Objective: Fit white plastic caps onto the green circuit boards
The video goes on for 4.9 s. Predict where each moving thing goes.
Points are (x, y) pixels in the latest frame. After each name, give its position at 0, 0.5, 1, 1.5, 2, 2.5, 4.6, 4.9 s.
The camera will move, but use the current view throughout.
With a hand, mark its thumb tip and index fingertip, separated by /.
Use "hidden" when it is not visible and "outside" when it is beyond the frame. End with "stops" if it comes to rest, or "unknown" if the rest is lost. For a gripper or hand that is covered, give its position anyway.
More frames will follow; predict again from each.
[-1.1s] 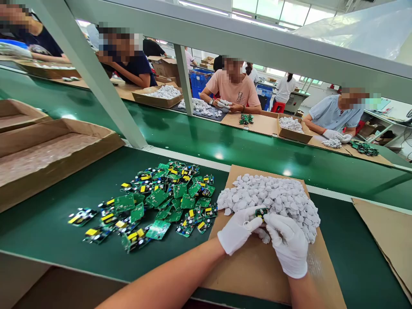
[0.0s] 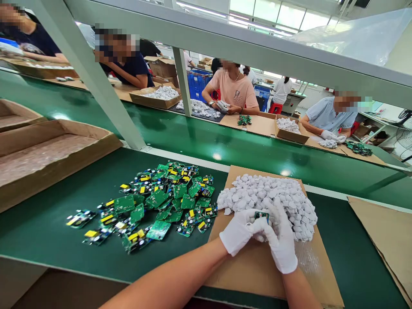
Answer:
green circuit board: (261, 216) (264, 215) (266, 216) (265, 215) (268, 217) (268, 217) (274, 216) (273, 217)
left hand: (270, 221)/(270, 225) (268, 219)/(268, 225) (272, 222)/(274, 219) (269, 219)/(272, 221) (269, 220)/(275, 217) (268, 220)/(273, 222) unknown
right hand: (266, 222)/(273, 201) (262, 223)/(264, 204) (269, 219)/(265, 203) (266, 221)/(263, 203) (269, 215)/(259, 208) (266, 217)/(258, 211) (268, 218)/(262, 223) (269, 218)/(261, 218)

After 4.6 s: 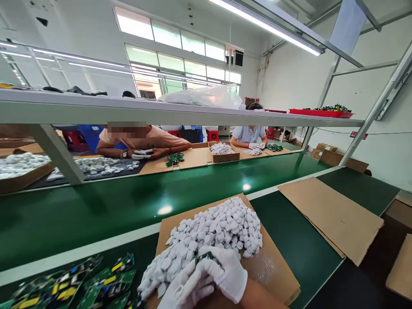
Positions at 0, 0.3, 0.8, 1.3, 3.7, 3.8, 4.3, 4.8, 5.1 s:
green circuit board: (205, 257) (205, 257) (203, 259) (200, 257) outside stops
green circuit board: hidden hidden hidden hidden hidden hidden (208, 277) outside outside
right hand: (203, 262)/(201, 273) (204, 262)/(198, 268) (202, 266)/(197, 267) (204, 260)/(197, 266) (216, 257)/(210, 247) (222, 248)/(217, 237) (219, 289)/(214, 279) outside/(214, 293) outside/(216, 304)

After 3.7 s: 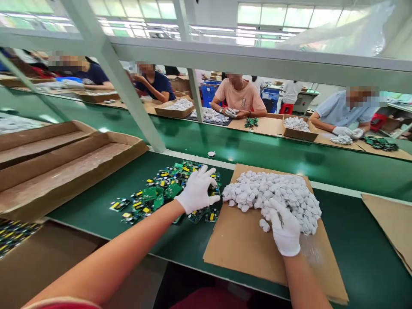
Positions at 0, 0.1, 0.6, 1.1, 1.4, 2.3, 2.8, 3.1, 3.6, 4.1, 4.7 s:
green circuit board: hidden hidden (263, 219) (255, 240) (252, 244) (262, 220) (263, 224) (263, 235) (265, 243) (268, 240) (265, 218)
white plastic cap: hidden hidden hidden hidden hidden hidden (279, 218) (276, 217) (282, 222) (278, 222) (287, 219)
left hand: (218, 197)/(216, 189) (221, 195)/(219, 185) (260, 211)/(268, 212) (251, 235)/(266, 239) (245, 237)/(262, 241) (263, 222)/(269, 214) (261, 231)/(268, 218) (259, 243)/(272, 229) (257, 252)/(272, 242) (262, 251)/(275, 244) (272, 226)/(273, 221)
right hand: (274, 211)/(270, 201) (281, 208)/(278, 198) (267, 233)/(264, 224) (260, 259)/(260, 232) (257, 276)/(260, 239) (287, 204)/(280, 204) (288, 206)/(278, 212) (283, 205)/(275, 208) (287, 209)/(281, 219) (282, 213)/(279, 213) (298, 206)/(286, 206)

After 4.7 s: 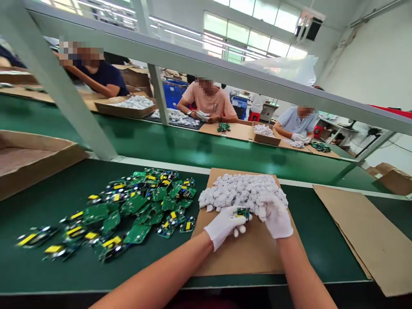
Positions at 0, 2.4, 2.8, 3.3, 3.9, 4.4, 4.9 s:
green circuit board: (243, 214) (253, 199) (245, 194) stops
left hand: (250, 219)/(250, 216) (245, 208)/(249, 206) (247, 206)/(251, 204) (247, 205)/(250, 207) (250, 208)/(253, 207) (245, 202)/(251, 206) (250, 205)/(252, 211)
right hand: (269, 198)/(260, 200) (242, 210)/(242, 198) (245, 207)/(241, 198) (248, 205)/(241, 198) (249, 206)/(247, 195) stops

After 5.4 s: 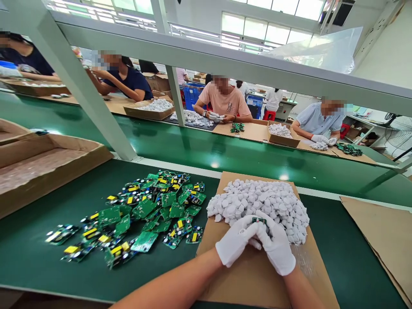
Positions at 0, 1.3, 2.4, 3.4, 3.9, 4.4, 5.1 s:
green circuit board: (260, 223) (159, 164) stops
green circuit board: hidden hidden (246, 292) (248, 235) (245, 238) (245, 231) (250, 236)
left hand: (262, 223)/(265, 227) (210, 189)/(205, 190) (246, 289)/(262, 297) (248, 227)/(256, 227) (248, 229)/(253, 230) (243, 224)/(249, 217) (247, 230)/(252, 226)
right hand: (257, 225)/(257, 208) (261, 226)/(257, 213) (236, 219)/(233, 203) (282, 227)/(272, 229) (273, 224)/(265, 225) (262, 230)/(258, 226) (272, 226)/(266, 221)

